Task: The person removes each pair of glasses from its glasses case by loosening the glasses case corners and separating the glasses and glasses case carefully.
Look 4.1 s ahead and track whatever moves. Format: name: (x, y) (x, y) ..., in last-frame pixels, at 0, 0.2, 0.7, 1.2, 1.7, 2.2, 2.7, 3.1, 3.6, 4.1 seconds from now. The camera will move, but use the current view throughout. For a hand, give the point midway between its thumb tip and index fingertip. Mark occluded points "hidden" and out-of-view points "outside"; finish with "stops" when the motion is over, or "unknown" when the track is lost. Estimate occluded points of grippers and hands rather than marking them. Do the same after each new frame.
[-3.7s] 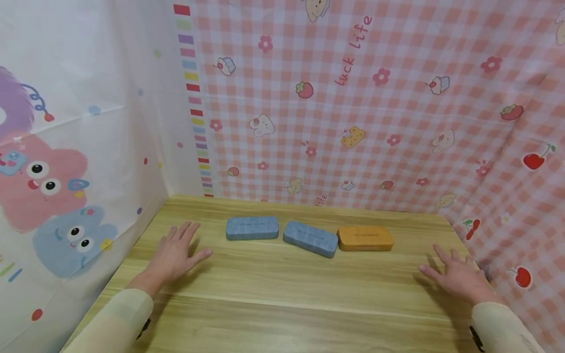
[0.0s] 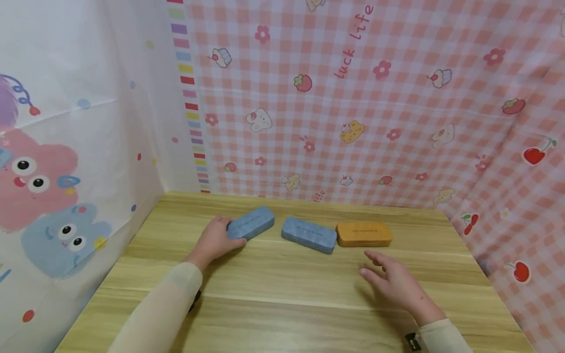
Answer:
blue glasses case: (251, 224) (252, 224) (275, 241) (295, 261) (301, 269) (300, 271) (296, 269) stops
left hand: (240, 228) (242, 229) (262, 243) (279, 259) (287, 266) (286, 267) (280, 263) stops
right hand: (357, 255) (355, 255) (348, 255) (338, 251) (319, 260) (309, 267) stops

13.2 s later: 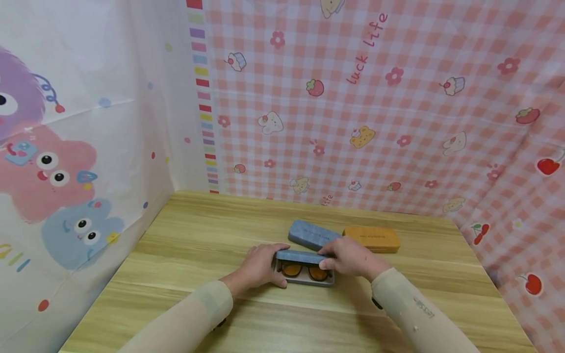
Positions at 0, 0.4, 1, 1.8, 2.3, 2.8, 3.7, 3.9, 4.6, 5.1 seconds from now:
right hand: (316, 256) (316, 250) (316, 248) (317, 246) (317, 247) (317, 247) (317, 247) (317, 247) (302, 268) (304, 264)

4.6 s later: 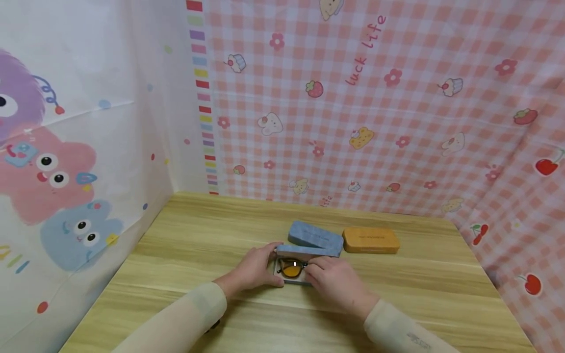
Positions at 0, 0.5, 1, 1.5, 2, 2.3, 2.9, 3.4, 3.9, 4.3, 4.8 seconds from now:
black-framed glasses with amber lenses: (303, 269) (302, 269) (302, 268) (302, 269) (303, 270) (304, 271) (305, 269) (304, 282) (297, 307) stops
right hand: (302, 269) (303, 265) (304, 265) (305, 264) (306, 265) (306, 265) (307, 266) (309, 279) (302, 299) (301, 295) (301, 285)

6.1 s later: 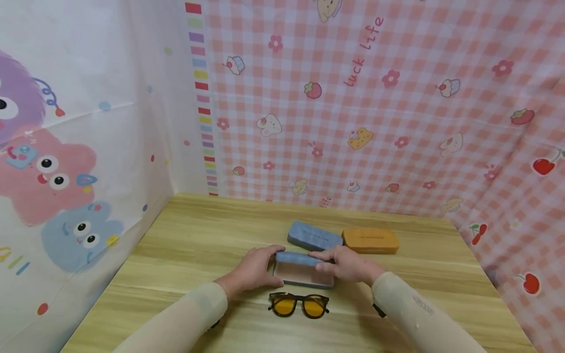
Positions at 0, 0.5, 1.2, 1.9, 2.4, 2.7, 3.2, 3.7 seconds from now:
blue glasses case: (304, 268) (302, 268) (301, 270) (284, 259) (241, 230) stops
left hand: (284, 260) (284, 263) (286, 264) (271, 250) (232, 225) (232, 226) (238, 226) (259, 246)
right hand: (309, 256) (308, 268) (307, 269) (323, 266) (337, 270) (338, 272) (335, 274) (336, 256)

